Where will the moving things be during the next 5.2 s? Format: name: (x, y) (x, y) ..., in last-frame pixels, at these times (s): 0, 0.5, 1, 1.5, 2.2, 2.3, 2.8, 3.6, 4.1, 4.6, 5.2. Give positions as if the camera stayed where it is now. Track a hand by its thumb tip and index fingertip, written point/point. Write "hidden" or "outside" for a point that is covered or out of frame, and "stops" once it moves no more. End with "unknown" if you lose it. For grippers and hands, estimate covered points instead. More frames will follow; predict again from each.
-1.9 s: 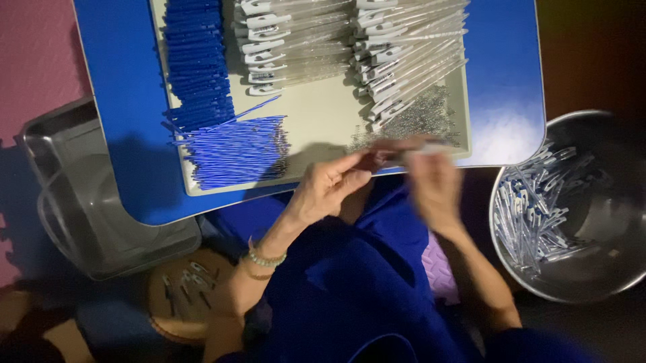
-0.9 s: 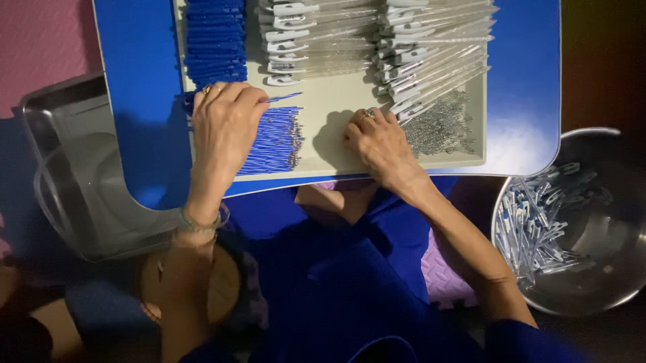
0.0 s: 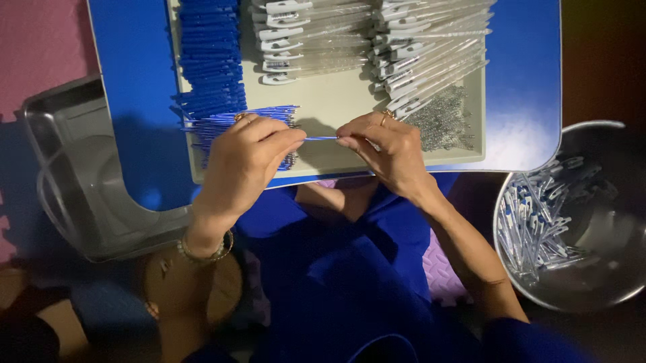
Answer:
thin blue ink refill: (308, 138) (286, 128) (219, 127) (180, 118) (196, 100) (185, 101) (181, 100) (208, 101) hidden hidden hidden
clear pen barrel with white clip: hidden hidden hidden hidden (319, 35) (312, 40) (290, 118) (260, 133) (185, 174) (188, 176) (224, 173)
blue plastic pen plunger: hidden hidden hidden hidden hidden hidden hidden hidden hidden (203, 95) (274, 103)
left hand: (297, 139)/(304, 138) (266, 139)/(198, 84) (253, 131)/(256, 127) (217, 121)/(207, 110) (222, 104)/(217, 93) (213, 104)/(207, 92) (220, 105)/(209, 92) (245, 132)/(232, 106) (168, 154)/(172, 136) (180, 153)/(179, 136) (226, 151)/(227, 128)
right hand: (342, 139)/(339, 137) (322, 142)/(323, 139) (257, 150)/(263, 145) (311, 29)/outside (312, 45)/(313, 38) (300, 44)/(307, 41) (280, 120)/(280, 112) (254, 143)/(256, 127) (225, 94)/(228, 88) (214, 110)/(215, 97) (256, 132)/(263, 114)

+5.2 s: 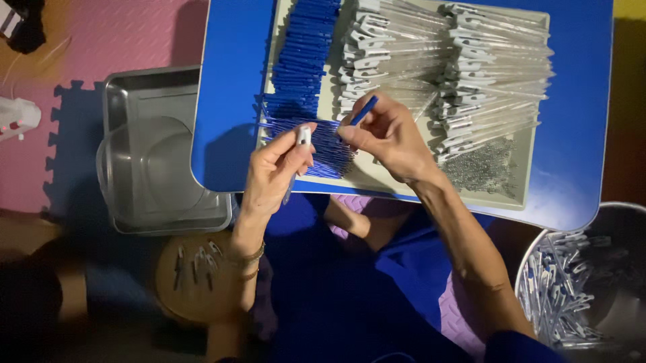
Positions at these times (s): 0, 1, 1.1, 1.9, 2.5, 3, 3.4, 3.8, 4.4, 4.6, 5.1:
clear pen barrel with white clip: (297, 164) (336, 169) (336, 170) (342, 173) (351, 167) (374, 166) (451, 174) hidden hidden hidden hidden
blue plastic pen plunger: (361, 113) (372, 128) (373, 129) (387, 131) (391, 129) (399, 137) hidden hidden hidden hidden hidden
left hand: (305, 145)/(310, 126) (340, 165)/(353, 142) (338, 167)/(352, 143) (349, 179)/(359, 159) (363, 167)/(373, 149) (374, 153)/(396, 154) (404, 186)/(415, 174) (393, 152)/(394, 141) (337, 135)/(339, 123) (327, 140)/(329, 129) (337, 134)/(334, 119)
right hand: (340, 134)/(349, 120) (360, 139)/(355, 122) (372, 129)/(362, 114) (379, 132)/(374, 126) (381, 134)/(397, 111) (419, 143)/(405, 119) (498, 173)/(470, 165) (601, 262)/(607, 251) (364, 123)/(363, 122) (363, 123)/(359, 125) (366, 145)/(364, 144)

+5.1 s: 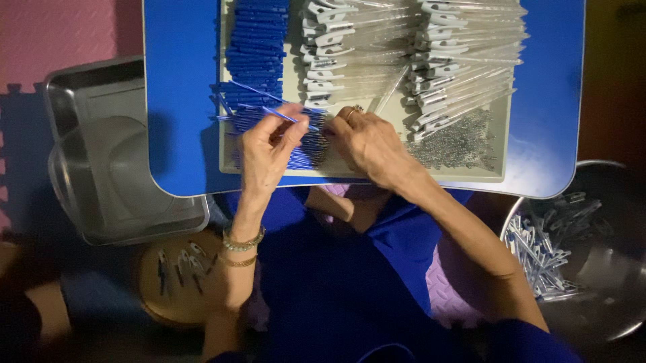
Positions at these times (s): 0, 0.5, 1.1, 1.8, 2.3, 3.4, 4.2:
thin blue ink refill: (285, 117) (257, 115) (309, 120) (355, 133) (353, 133) (334, 124) (304, 121)
left hand: (304, 124)/(299, 108) (260, 115)/(266, 109) (305, 117)/(312, 112) (365, 137)/(362, 130) (364, 135)/(359, 129) (335, 120)/(332, 116) (307, 118)/(304, 110)
right hand: (337, 133)/(335, 131) (398, 158)/(402, 142) (403, 142)/(406, 130) (393, 147)/(391, 146) (396, 133)/(388, 127) (378, 156)/(380, 152) (374, 115)/(371, 114)

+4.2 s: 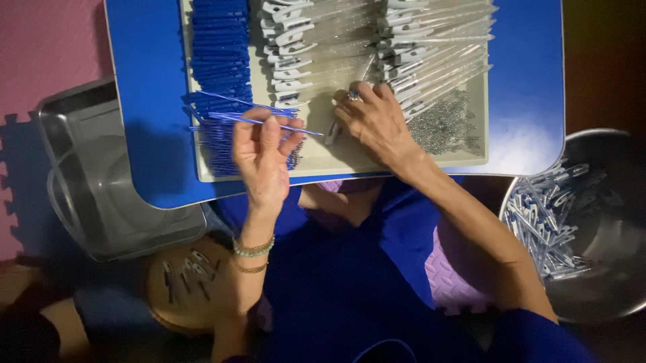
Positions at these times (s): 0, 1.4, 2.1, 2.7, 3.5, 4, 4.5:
clear pen barrel with white clip: (349, 101) (269, 131) (225, 161) (241, 146) (287, 155) stops
blue plastic pen plunger: hidden hidden (238, 61) (273, 128) (321, 112) (317, 116) (321, 124)
left hand: (270, 121)/(268, 113) (254, 132)/(254, 117) (221, 140)/(214, 111) (254, 125)/(255, 116) (298, 152)/(303, 124) (296, 152)/(303, 128) (303, 154)/(311, 134)
right hand: (345, 109)/(342, 108) (262, 148)/(259, 124) (240, 67)/(236, 55) (286, 138)/(283, 127) (312, 118)/(319, 99) (308, 127)/(315, 105) (316, 125)/(314, 117)

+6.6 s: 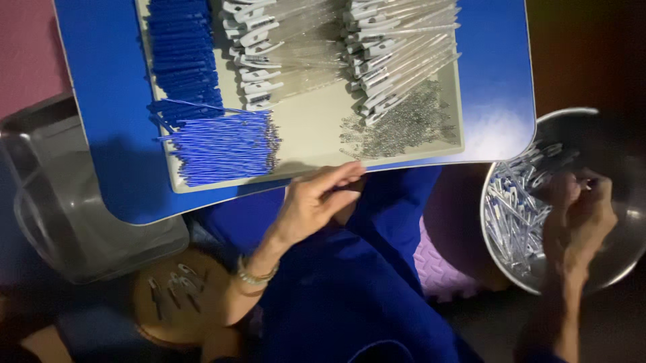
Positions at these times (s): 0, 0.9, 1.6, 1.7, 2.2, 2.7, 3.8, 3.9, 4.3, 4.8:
thin blue ink refill: (207, 107) hidden (153, 109) (156, 109) (151, 108) (171, 115) (224, 132) (232, 135) (274, 141) (281, 144)
left hand: (354, 196)/(358, 163) (226, 111)/(228, 110) (151, 107)/(150, 120) (159, 105)/(154, 118) (157, 103)/(147, 110) (177, 118)/(173, 110) (228, 135)/(234, 124) (237, 137)/(245, 126) (268, 144)/(282, 137) (274, 148)/(287, 142)
right hand: (570, 183)/(559, 185) (359, 122)/(344, 119) (365, 123)/(348, 116) (368, 120)/(349, 115) (356, 124)/(331, 113) (335, 125)/(325, 115) (349, 116)/(341, 114) (331, 117)/(327, 116) (306, 136)/(304, 134) (303, 142)/(300, 141)

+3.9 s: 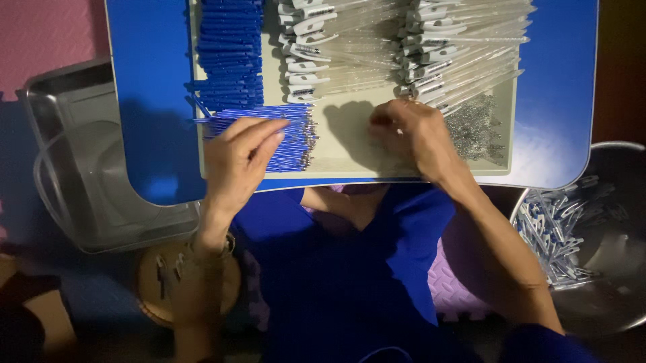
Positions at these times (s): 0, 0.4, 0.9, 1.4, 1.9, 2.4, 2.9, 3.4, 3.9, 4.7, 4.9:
thin blue ink refill: (275, 131) (319, 143) (326, 147) (290, 127) (267, 107) (272, 121) (191, 88) hidden hidden hidden hidden
clear pen barrel with white clip: hidden (338, 95) (338, 95) (336, 96) (341, 102) (334, 115) (290, 119) (215, 157) (220, 158) (301, 176) (306, 179)
blue plastic pen plunger: hidden hidden hidden hidden hidden hidden hidden hidden (233, 91) (333, 116) (341, 112)
left hand: (278, 133)/(288, 122) (312, 145)/(327, 140) (317, 150)/(332, 145) (291, 134)/(294, 124) (263, 117)/(267, 109) (271, 123)/(278, 116) (263, 122)/(225, 79) (194, 135)/(163, 103) (204, 134)/(184, 106) (309, 163)/(308, 130) (315, 169)/(313, 135)
right hand: (377, 123)/(372, 121) (354, 142)/(352, 139) (349, 147)/(347, 147) (372, 106)/(347, 85) (361, 102)/(357, 97) (341, 116)/(343, 108) (303, 129)/(307, 119) (228, 91)/(223, 77) (245, 96)/(247, 94) (331, 120)/(324, 113) (337, 119)/(332, 99)

